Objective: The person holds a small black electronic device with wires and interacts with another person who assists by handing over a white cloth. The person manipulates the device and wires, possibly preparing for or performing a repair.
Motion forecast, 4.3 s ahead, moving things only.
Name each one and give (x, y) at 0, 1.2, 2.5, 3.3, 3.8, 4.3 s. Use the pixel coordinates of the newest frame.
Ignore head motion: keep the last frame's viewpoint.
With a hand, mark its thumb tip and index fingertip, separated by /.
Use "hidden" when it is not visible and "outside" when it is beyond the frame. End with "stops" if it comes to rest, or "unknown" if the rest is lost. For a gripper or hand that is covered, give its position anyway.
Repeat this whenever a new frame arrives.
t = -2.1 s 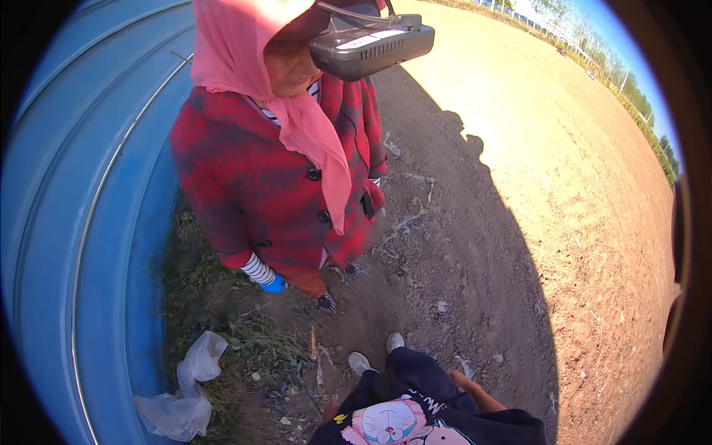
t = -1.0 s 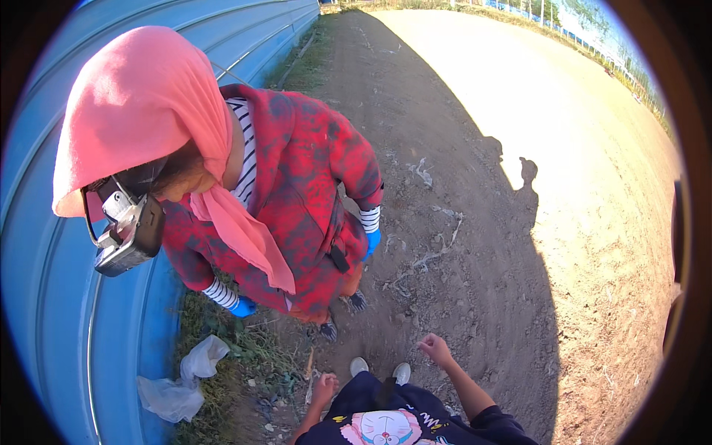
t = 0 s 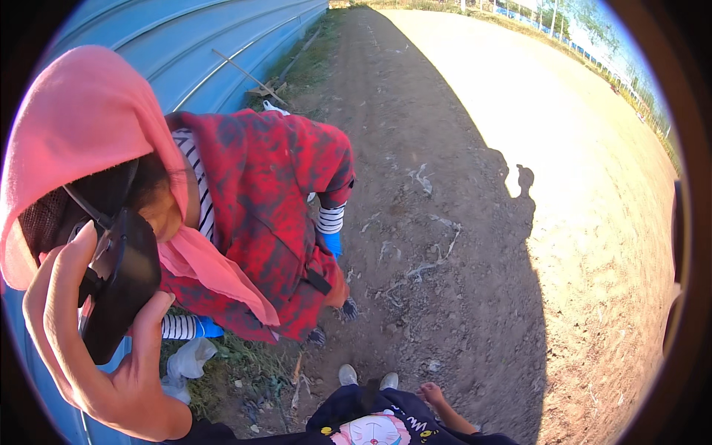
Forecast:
left hand: (143, 297)/(98, 243) (312, 401)/(307, 399) (365, 274)/(364, 275) (359, 303)/(358, 305) (314, 239)/(314, 242) (273, 195)/(272, 200)
right hand: (420, 384)/(419, 386) (420, 384)/(419, 385) (456, 310)/(454, 312) (429, 218)/(429, 220) (283, 161)/(282, 165) (198, 190)/(198, 195)

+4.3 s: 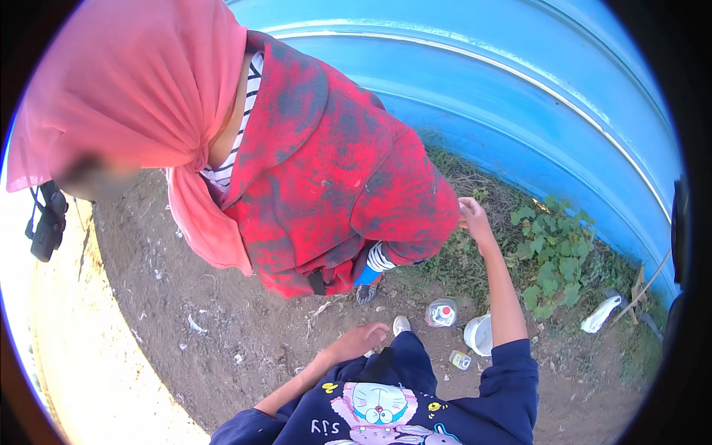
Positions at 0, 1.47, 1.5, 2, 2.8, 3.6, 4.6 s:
left hand: (383, 337)/(388, 329) (379, 340)/(381, 331) (379, 336)/(380, 328) (350, 282)/(349, 277) (339, 275)/(345, 278) (344, 274)/(349, 272) (341, 235)/(320, 236)
right hand: (459, 205)/(455, 203) (359, 287)/(357, 285) (361, 284)/(359, 282) (371, 231)/(368, 232) (325, 213)/(319, 203) (326, 232)/(323, 206) (339, 227)/(328, 202)

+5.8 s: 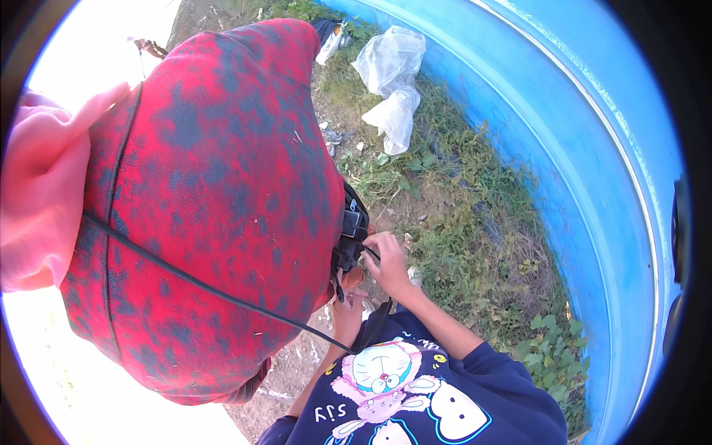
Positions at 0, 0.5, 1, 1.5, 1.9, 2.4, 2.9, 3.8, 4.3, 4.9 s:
black electronic box with cables: (348, 255) (346, 254) (344, 258) (339, 312) (366, 307) (357, 322) (370, 318) (369, 339) (370, 341) (366, 307)
left hand: (357, 294)/(339, 269) (356, 281)/(340, 267) (353, 298)/(347, 295) (357, 329)/(345, 316) (370, 332)/(349, 305) (367, 338)/(344, 318) (376, 335)/(360, 293) (373, 327)/(370, 299) (361, 317)/(366, 302) (369, 312)/(350, 282)
right hand: (363, 255)/(368, 242) (359, 257)/(364, 265) (347, 305)/(361, 313) (370, 338)/(371, 351) (383, 288)/(374, 286) (441, 250)/(427, 253) (389, 301)/(369, 292) (398, 311)/(395, 307) (398, 324)/(399, 315) (402, 312)/(404, 305)

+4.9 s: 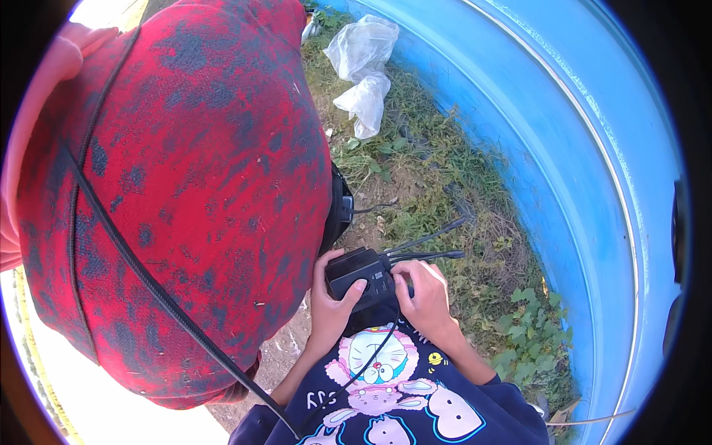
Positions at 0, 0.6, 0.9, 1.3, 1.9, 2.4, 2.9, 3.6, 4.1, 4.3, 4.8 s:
black electronic box with cables: (359, 278) (363, 275) (369, 273) (374, 276) (380, 282) (472, 290) (460, 326) (433, 306) (442, 284) (439, 280) (423, 284)
left hand: (363, 282)/(340, 254) (366, 277)/(346, 243) (363, 273)/(347, 243) (371, 280)/(350, 245) (389, 294)/(361, 252) (467, 311)/(445, 262) (448, 349)/(427, 297) (432, 322)/(403, 270) (442, 299)/(412, 247) (442, 296)/(409, 244) (430, 307)/(393, 261)
right hand: (397, 280)/(398, 273) (394, 269)/(404, 263) (397, 262)/(404, 261) (404, 266)/(412, 264) (414, 272)/(418, 265) (582, 277)/(574, 216) (467, 420)/(515, 278) (481, 291)/(490, 273) (485, 264)/(497, 257) (481, 256)/(494, 250) (460, 264)/(472, 256)

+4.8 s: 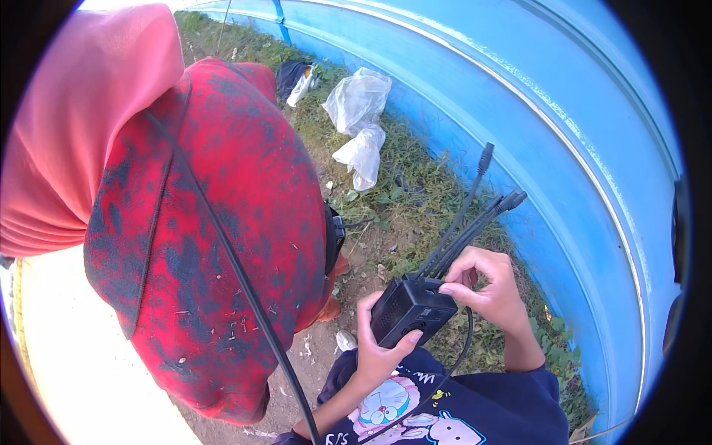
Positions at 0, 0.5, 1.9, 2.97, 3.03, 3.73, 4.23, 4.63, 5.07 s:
black electronic box with cables: (413, 311) (376, 398) (167, 394) (151, 376) (152, 377) (149, 372) (149, 371) (153, 373) (162, 377)
left hand: (421, 331)/(386, 294) (384, 414)/(347, 391) (165, 395)/(150, 394) (150, 378)/(135, 369) (152, 379)/(136, 369) (152, 374)/(133, 361) (153, 374)/(133, 361) (158, 376)/(134, 363) (170, 380)/(140, 370)
right hand: (443, 291)/(454, 283) (420, 385)/(429, 348) (170, 390)/(167, 372) (154, 368)/(154, 350) (152, 365)/(151, 347) (146, 350)/(147, 347) (146, 348)/(147, 346) (150, 350)/(152, 349) (161, 345)/(166, 351)

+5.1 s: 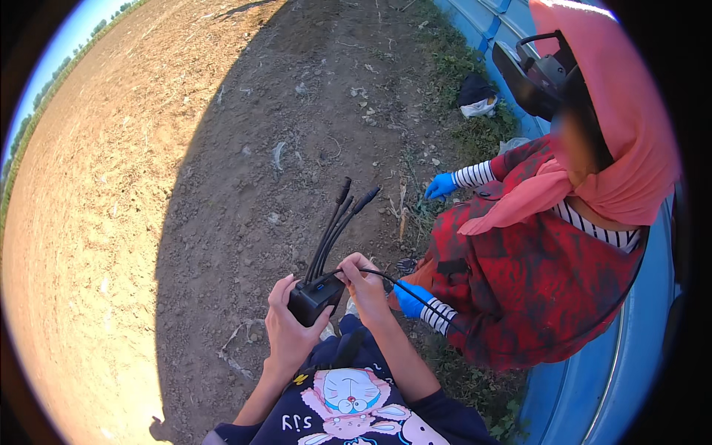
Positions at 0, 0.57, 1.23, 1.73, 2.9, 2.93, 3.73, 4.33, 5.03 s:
black electronic box with cables: (315, 299) (323, 301) (318, 321) (317, 326) (316, 310) (313, 311) (340, 334) (342, 339) (328, 325)
left hand: (326, 309)/(286, 275) (335, 313)/(302, 284) (326, 325)/(302, 302) (301, 325)/(309, 319) (304, 312)/(303, 302) (303, 312)/(302, 302) (314, 328)/(329, 319) (316, 332)/(331, 325) (304, 312)/(322, 310)
right hand: (344, 260)/(343, 269) (352, 265)/(354, 281) (345, 294)/(351, 312) (349, 319)/(354, 339) (364, 321)/(362, 317) (364, 321)/(361, 317) (373, 328)/(372, 324) (371, 322)/(367, 320) (356, 314)/(354, 310)

